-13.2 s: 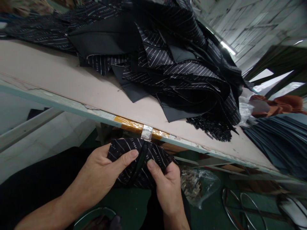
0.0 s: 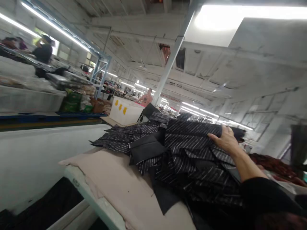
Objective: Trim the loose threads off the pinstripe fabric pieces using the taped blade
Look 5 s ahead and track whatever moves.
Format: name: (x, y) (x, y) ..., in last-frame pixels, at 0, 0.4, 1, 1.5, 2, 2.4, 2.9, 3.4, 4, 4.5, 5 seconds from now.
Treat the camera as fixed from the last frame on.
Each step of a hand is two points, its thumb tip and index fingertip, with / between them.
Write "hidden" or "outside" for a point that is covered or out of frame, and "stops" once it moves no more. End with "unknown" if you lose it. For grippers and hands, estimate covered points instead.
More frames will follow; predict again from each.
black pinstripe fabric piece: (197, 131) (177, 133) stops
right hand: (209, 133)/(219, 128) (210, 150)/(213, 142) outside unknown

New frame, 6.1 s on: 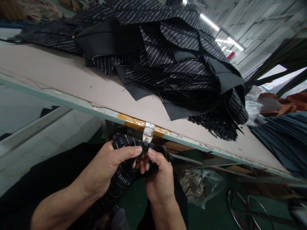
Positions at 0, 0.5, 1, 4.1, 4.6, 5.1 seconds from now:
black pinstripe fabric piece: (130, 157) (131, 158) (139, 162) hidden hidden hidden
small black zipper slider: hidden hidden hidden hidden (186, 141) (133, 172)
left hand: (147, 149)/(139, 165) (147, 148)/(141, 162) (142, 145)/(139, 150) (224, 114)/(226, 120) unknown
right hand: (149, 152)/(147, 167) (149, 149)/(147, 166) (150, 154)/(146, 153) unknown

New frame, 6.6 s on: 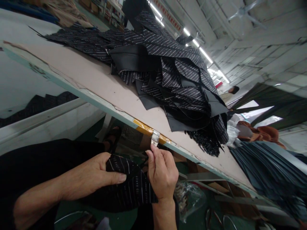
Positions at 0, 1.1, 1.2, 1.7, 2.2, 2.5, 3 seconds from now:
black pinstripe fabric piece: (130, 184) (131, 183) (131, 182) (139, 175) (136, 179) (146, 170) (140, 154)
right hand: (151, 151)/(151, 146) (152, 148)/(152, 143) (152, 148)/(153, 143) (157, 176)/(156, 159) (148, 191)/(140, 190) (148, 176)/(152, 174) (161, 157)/(159, 175)

